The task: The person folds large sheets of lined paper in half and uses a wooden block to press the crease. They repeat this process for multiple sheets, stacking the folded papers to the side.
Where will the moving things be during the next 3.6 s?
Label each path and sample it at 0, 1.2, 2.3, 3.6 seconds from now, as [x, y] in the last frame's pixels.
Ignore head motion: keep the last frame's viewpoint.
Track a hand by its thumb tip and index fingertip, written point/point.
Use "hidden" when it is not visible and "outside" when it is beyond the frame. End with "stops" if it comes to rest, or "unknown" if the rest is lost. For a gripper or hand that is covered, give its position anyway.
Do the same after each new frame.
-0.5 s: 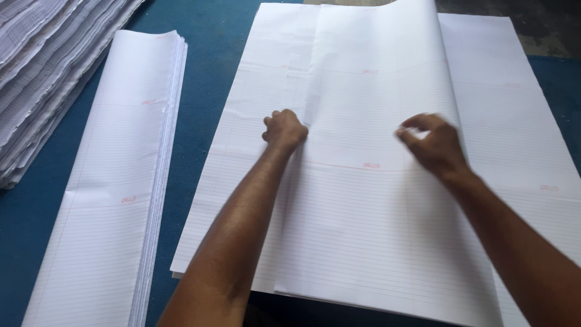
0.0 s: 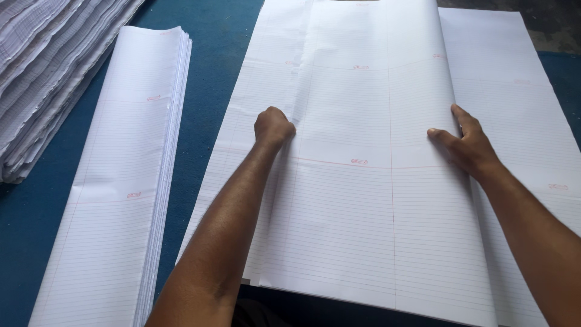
bunch of large lined paper sheets: [377, 147] [372, 145] [365, 146] [364, 151]
left hand: [291, 129]/[287, 127] [282, 128]/[279, 127] [279, 126]/[274, 125] [337, 147]/[316, 107]
right hand: [430, 133]/[458, 108] [446, 125]/[458, 109] [432, 130]/[450, 106] [426, 136]/[440, 115]

